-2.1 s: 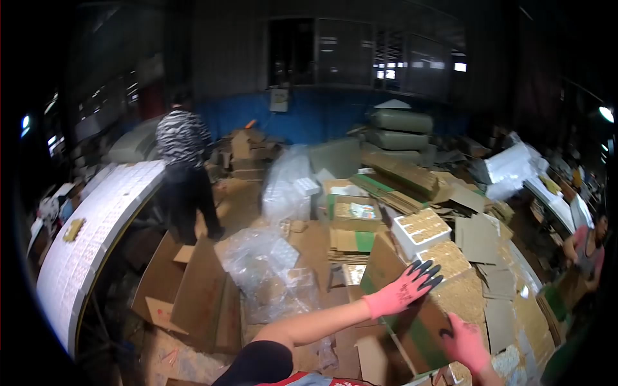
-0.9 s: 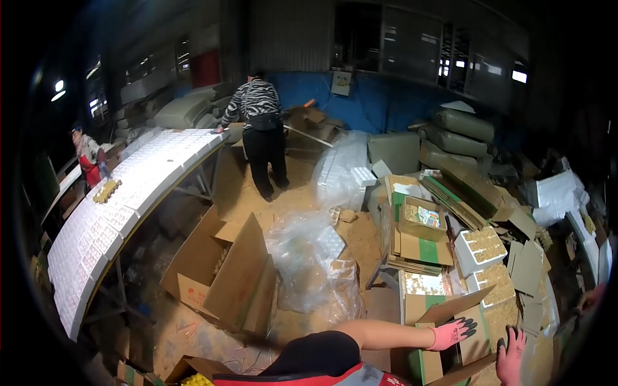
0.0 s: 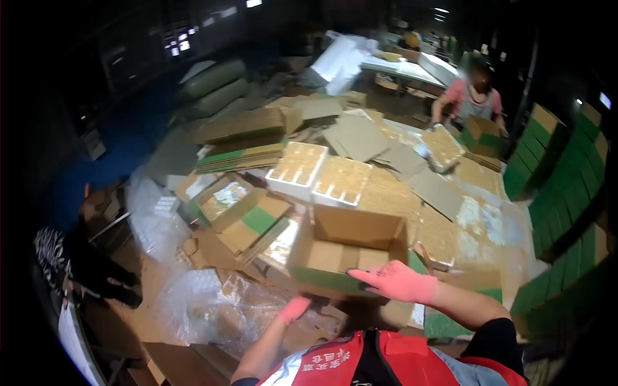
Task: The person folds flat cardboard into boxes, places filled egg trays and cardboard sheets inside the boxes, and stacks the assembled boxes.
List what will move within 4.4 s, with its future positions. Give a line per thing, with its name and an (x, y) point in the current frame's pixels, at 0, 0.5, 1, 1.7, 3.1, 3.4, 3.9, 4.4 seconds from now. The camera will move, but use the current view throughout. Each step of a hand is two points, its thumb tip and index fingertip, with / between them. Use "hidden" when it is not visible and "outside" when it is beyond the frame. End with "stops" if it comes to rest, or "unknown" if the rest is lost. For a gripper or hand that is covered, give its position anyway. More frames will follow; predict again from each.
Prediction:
green and brown cardboard box: (350, 253) (326, 244) (322, 239) (321, 241) (361, 229) (357, 220) (350, 223) (343, 213)
filled white foam egg tray: hidden hidden hidden (369, 255) (345, 232) (345, 232) hidden hidden
gray cardboard sheet: hidden hidden hidden hidden (373, 130) (373, 207) (355, 232) (344, 220)
left hand: (313, 296)/(312, 288) (308, 257)/(297, 237) (307, 257)/(294, 235) (316, 223)/(323, 217) (322, 217)/(318, 209) (326, 205)/(325, 205) (231, 197)/(223, 194) (236, 174)/(230, 167)
right hand: (372, 290)/(355, 271) (303, 175)/(308, 182) (311, 164)/(305, 171) (409, 232)/(404, 232) (387, 149)/(388, 136) (372, 227)/(360, 219) (367, 259)/(364, 233) (379, 231)/(379, 213)

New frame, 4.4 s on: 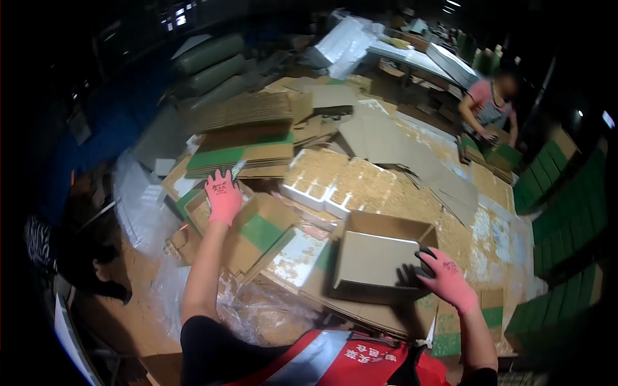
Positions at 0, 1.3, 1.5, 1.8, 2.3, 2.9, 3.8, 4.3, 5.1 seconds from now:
green and brown cardboard box: (384, 259) (540, 262) (601, 248) hidden hidden hidden hidden hidden hidden
green and brown cardboard box: hidden hidden hidden hidden (499, 323) (422, 298) (428, 306) (393, 298) (390, 273)
left hand: (234, 185)/(226, 175) (526, 263)/(525, 267) (591, 256)/(589, 261) unknown

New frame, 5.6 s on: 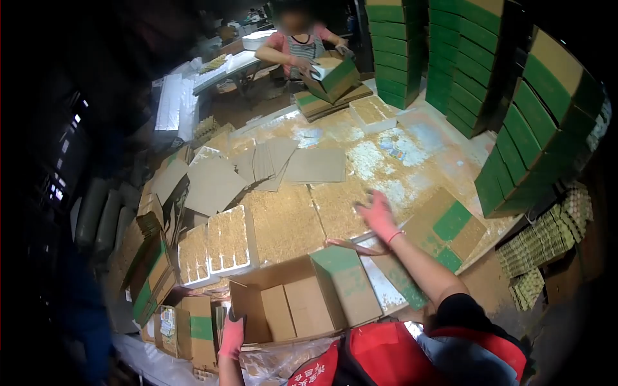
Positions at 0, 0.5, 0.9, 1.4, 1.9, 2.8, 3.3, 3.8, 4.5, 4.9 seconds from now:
green and brown cardboard box: (288, 304) (283, 304) (299, 307) (281, 301) (279, 284) (266, 306) (247, 300) (260, 309) (280, 304) (481, 123)
filled white foam egg tray: (343, 209) (355, 192) (322, 248) (290, 290) (291, 297) (291, 297) hidden hidden hidden hidden
gray cardboard sheet: hidden hidden hidden hidden hidden (273, 302) (255, 302) (265, 306) (291, 287) hidden
small colorful card: hidden hidden hidden hidden hidden hidden hidden (166, 291) (271, 303) hidden
left hand: (245, 314)/(243, 304) (244, 319)/(240, 306) (255, 284)/(264, 279) (241, 302)/(239, 294) (238, 296)/(238, 288) (174, 314)/(173, 313) (166, 318)/(168, 321) (167, 291)/(164, 288) (250, 300)/(259, 292) (375, 145)/(400, 132)
right hand: (353, 218)/(364, 201) (381, 186)/(382, 178) (356, 227)/(348, 224) (282, 297)/(273, 282) (259, 192)/(257, 175) (311, 323)/(302, 324) (275, 311)/(268, 302) (296, 297)/(290, 284) (300, 289)/(317, 261) (578, 108)/(597, 107)

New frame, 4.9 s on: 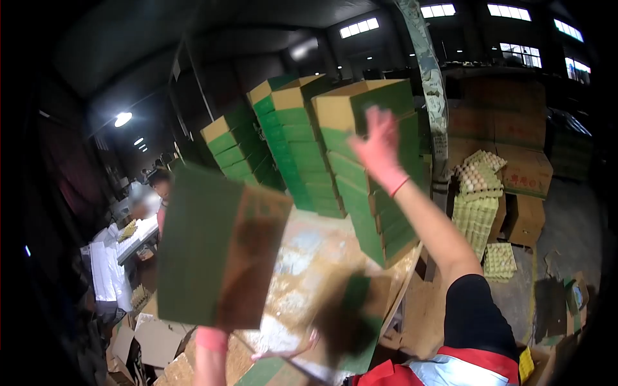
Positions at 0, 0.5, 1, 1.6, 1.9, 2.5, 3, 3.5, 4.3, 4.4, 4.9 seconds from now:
green and brown cardboard box: (222, 249) (358, 64) (348, 68) (368, 77) hidden hidden hidden hidden hidden hidden hidden
green and brown cardboard box: (348, 318) (348, 318) (348, 318) (348, 318) (348, 318) (348, 318) (338, 322) (368, 238) outside outside outside
stack of green boxes: (377, 188) (377, 188) (377, 188) (377, 188) (381, 143) (348, 157) (310, 173) stops
left hand: (194, 285)/(210, 270) (327, 86)/(336, 86) (312, 82)/(321, 82) (320, 76)/(311, 67) (362, 98)/(354, 99) unknown
right hand: (349, 143)/(371, 116) (407, 99)/(402, 97) (405, 101)/(401, 98) (417, 187)/(438, 169) (389, 248)/(406, 227) unknown

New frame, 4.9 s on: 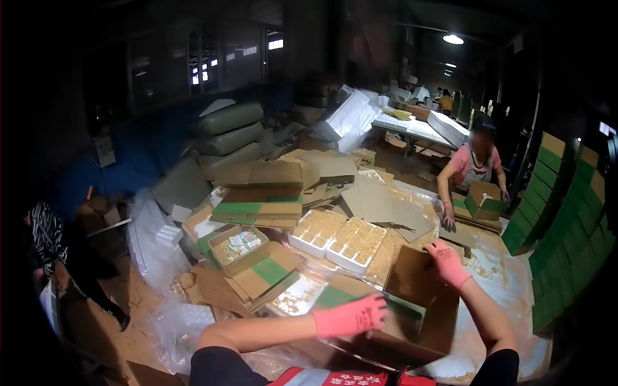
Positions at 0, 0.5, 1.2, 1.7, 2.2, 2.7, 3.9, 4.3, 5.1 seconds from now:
green and brown cardboard box: (410, 309) (379, 306) (360, 290) (363, 296) (351, 303) (356, 298) (377, 283) stops
filled white foam egg tray: (356, 243) (356, 243) (356, 243) (356, 243) (356, 242) (385, 225) (370, 297) stops
gray cardboard sheet: hidden hidden hidden (374, 192) (374, 192) (374, 192) (371, 191) (360, 239) (377, 277)
left hand: (371, 323)/(375, 322) (376, 306)/(388, 289) (337, 279)/(339, 265) (326, 282)/(325, 271) (317, 294)/(313, 283) (325, 286)/(325, 278) (352, 262)/(346, 260) (305, 253)/(303, 249) (242, 229)/(239, 224)
right hand: (426, 269)/(427, 254) (420, 295)/(420, 282) (393, 309)/(405, 298) (360, 322)/(348, 306) (362, 258)/(373, 259) (409, 230)/(406, 222) (380, 217)/(380, 200) (387, 248)/(377, 244) (398, 289)/(388, 284)

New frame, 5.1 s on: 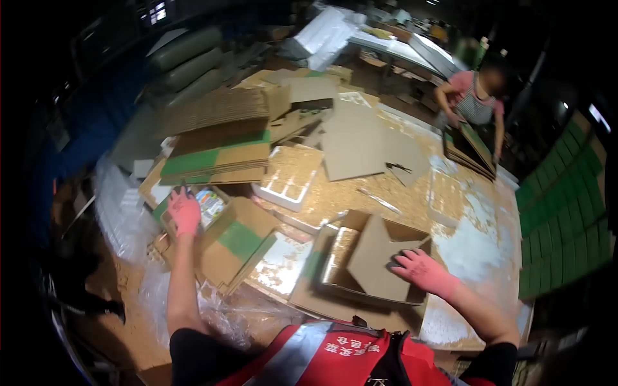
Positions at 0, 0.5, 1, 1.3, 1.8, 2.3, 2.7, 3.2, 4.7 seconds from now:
green and brown cardboard box: (377, 259) (386, 263) (376, 264) (475, 291) (490, 304) stops
green and brown cardboard box: (314, 275) (314, 275) (314, 275) (314, 275) (314, 275) (392, 291) (382, 291) (403, 291) (353, 254)
gray cardboard sheet: (381, 259) (393, 272) (387, 269) (480, 291) (493, 307) stops
small colorful card: (185, 196) (374, 278) (362, 273) hidden hidden hidden hidden hidden hidden
left hand: (193, 198)/(189, 191) (363, 282)/(369, 251) (359, 258)/(368, 254) (463, 294)/(459, 292) (456, 281)/(453, 278) (396, 309)/(404, 288) (386, 325)/(408, 316) (383, 319)/(399, 310) (319, 282)/(322, 267)
right hand: (407, 272)/(394, 265) (440, 266)/(438, 249) (414, 280)/(426, 264) (518, 323)/(519, 317) (429, 345)/(435, 326) (459, 329)/(459, 309) (434, 295)/(448, 257) (417, 265)/(415, 251) (387, 306)/(393, 281)

